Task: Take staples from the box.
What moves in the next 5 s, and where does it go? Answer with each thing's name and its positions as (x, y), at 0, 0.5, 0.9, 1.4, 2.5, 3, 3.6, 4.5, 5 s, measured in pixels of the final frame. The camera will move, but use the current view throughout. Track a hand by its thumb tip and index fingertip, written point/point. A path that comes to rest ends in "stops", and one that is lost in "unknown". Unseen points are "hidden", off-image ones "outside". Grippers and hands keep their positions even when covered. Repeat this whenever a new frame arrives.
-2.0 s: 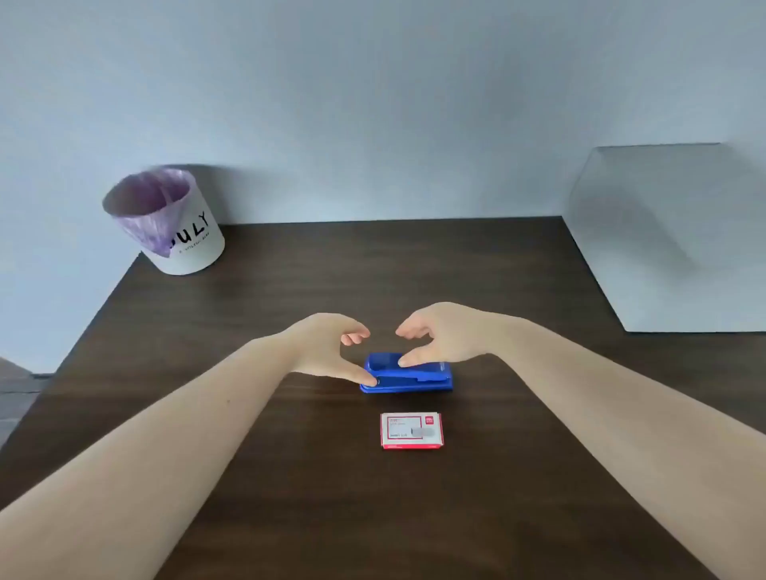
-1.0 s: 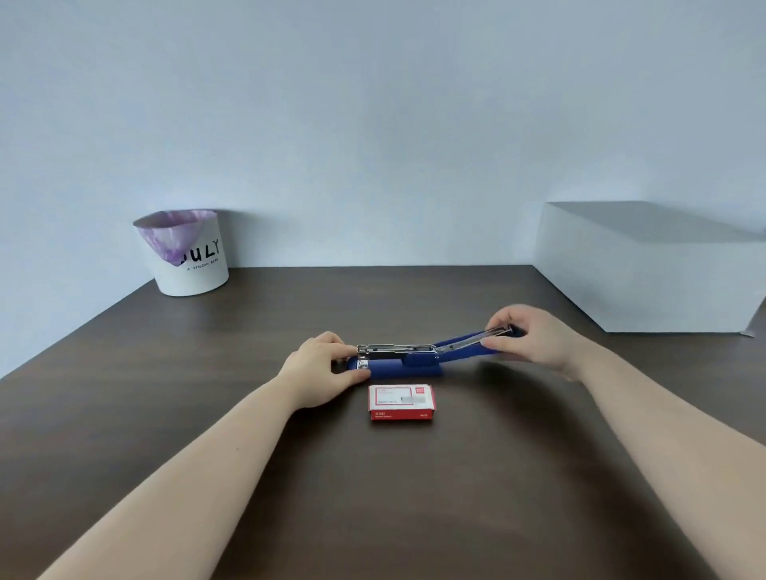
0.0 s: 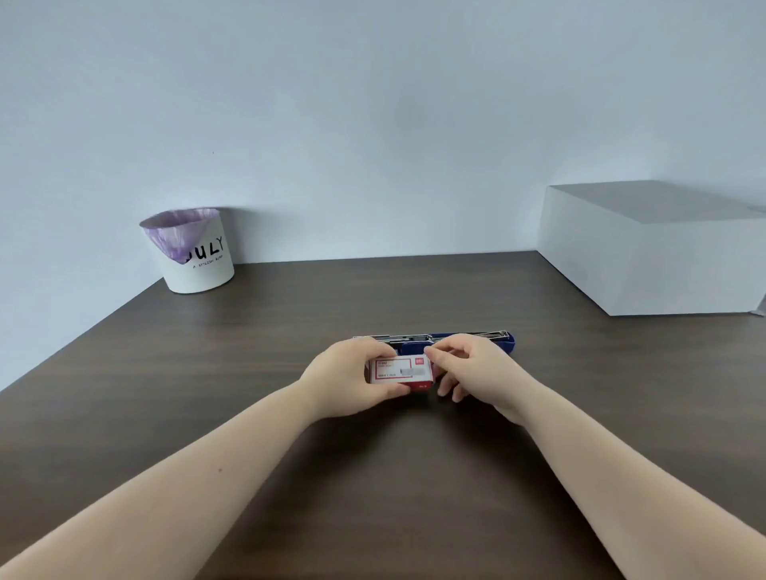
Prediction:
red and white staple box: (402, 371) (394, 351) (394, 349) (395, 345) (396, 366) (379, 348) (392, 360) (396, 368) (399, 386)
left hand: (409, 387)/(400, 357) (397, 367)/(392, 342) (393, 362)/(391, 333) (395, 355)/(393, 328) (397, 377)/(394, 344) (374, 360)/(368, 336) (390, 375)/(380, 345) (397, 382)/(391, 357) (399, 401)/(394, 362)
right hand: (428, 348)/(422, 356) (437, 340)/(420, 338) (447, 349)/(444, 347) (430, 347)/(429, 327) (424, 370)/(423, 362) (461, 339)/(465, 327) (430, 353)/(425, 357) (426, 351)/(421, 363) (440, 353)/(430, 356)

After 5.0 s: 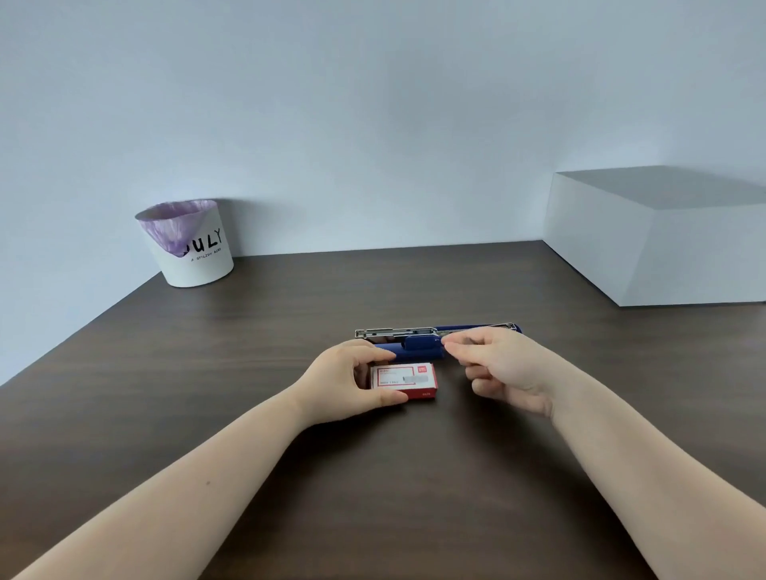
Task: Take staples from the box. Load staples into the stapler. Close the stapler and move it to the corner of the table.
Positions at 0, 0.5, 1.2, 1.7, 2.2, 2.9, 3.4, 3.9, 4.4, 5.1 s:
blue stapler: (413, 343) (413, 343) (379, 342) (377, 344) (377, 344) (376, 343) (370, 345) (375, 345) (391, 348) (381, 347)
strip of metal staples: hidden (451, 328) (417, 322) (411, 325) (405, 329) (382, 333) (382, 333) (378, 334) (381, 333) hidden
left hand: (404, 397)/(398, 356) (360, 328)/(359, 346) (351, 332)/(362, 330) (352, 333)/(363, 333) (359, 351)/(364, 338) stops
right hand: (445, 347)/(435, 350) (457, 330)/(439, 329) (403, 332)/(393, 316) (398, 335)/(386, 319) (396, 340)/(384, 326) (387, 333)/(379, 314) (404, 327)/(407, 337) (388, 333)/(384, 337) (470, 352)/(477, 336) (372, 332)/(350, 295)

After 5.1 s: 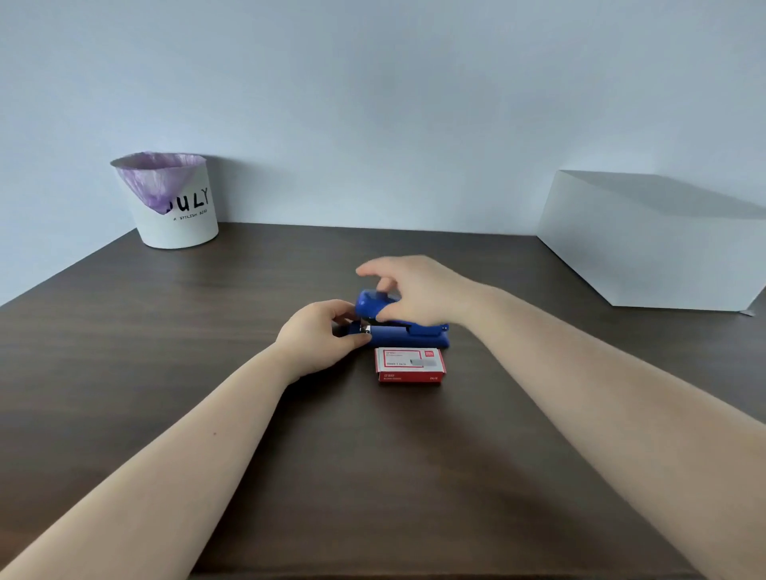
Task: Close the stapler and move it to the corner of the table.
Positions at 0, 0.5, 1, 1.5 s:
blue stapler: (403, 325) (400, 323) (441, 287) (520, 245)
left hand: (368, 332)/(365, 318) (354, 323)/(354, 300) (393, 268)/(384, 285) (466, 249)/(459, 259)
right hand: (380, 311)/(358, 271) (394, 315)/(394, 305) (440, 279)/(450, 279) (523, 236)/(532, 240)

